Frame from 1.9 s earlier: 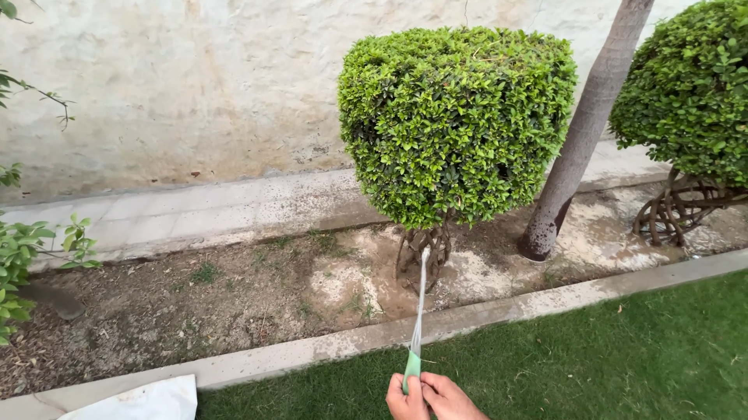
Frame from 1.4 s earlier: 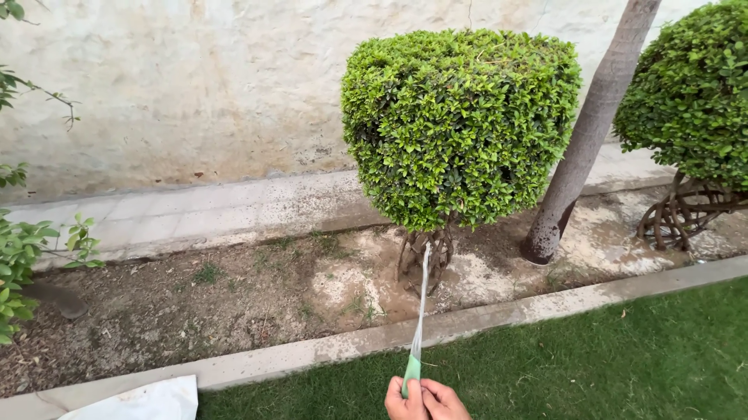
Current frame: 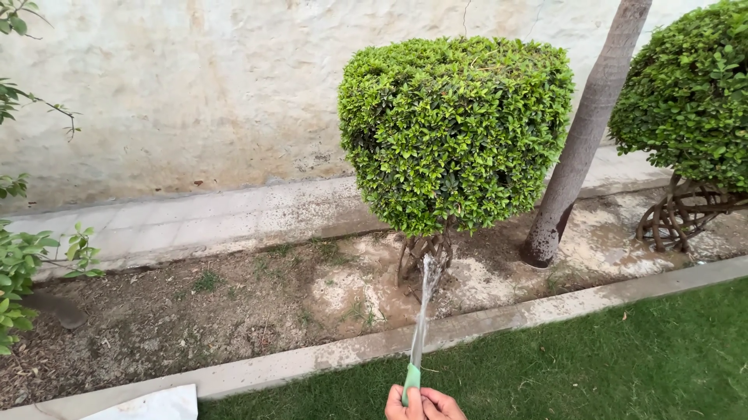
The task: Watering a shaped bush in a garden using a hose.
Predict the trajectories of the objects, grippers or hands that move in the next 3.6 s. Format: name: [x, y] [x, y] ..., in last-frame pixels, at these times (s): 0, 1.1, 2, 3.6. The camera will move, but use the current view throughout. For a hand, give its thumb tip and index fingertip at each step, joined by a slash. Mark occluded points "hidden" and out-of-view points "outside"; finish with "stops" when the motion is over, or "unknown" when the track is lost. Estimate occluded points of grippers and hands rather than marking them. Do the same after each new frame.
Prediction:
green garden hose: [411, 381] [426, 383] [446, 381] [433, 387]
left hand: [410, 386]/[410, 400] [423, 386]/[423, 399] [446, 387]/[447, 391] [432, 389]/[430, 402]
right hand: [420, 396]/[410, 390] [433, 394]/[423, 393] [451, 381]/[441, 385] [436, 387]/[427, 389]

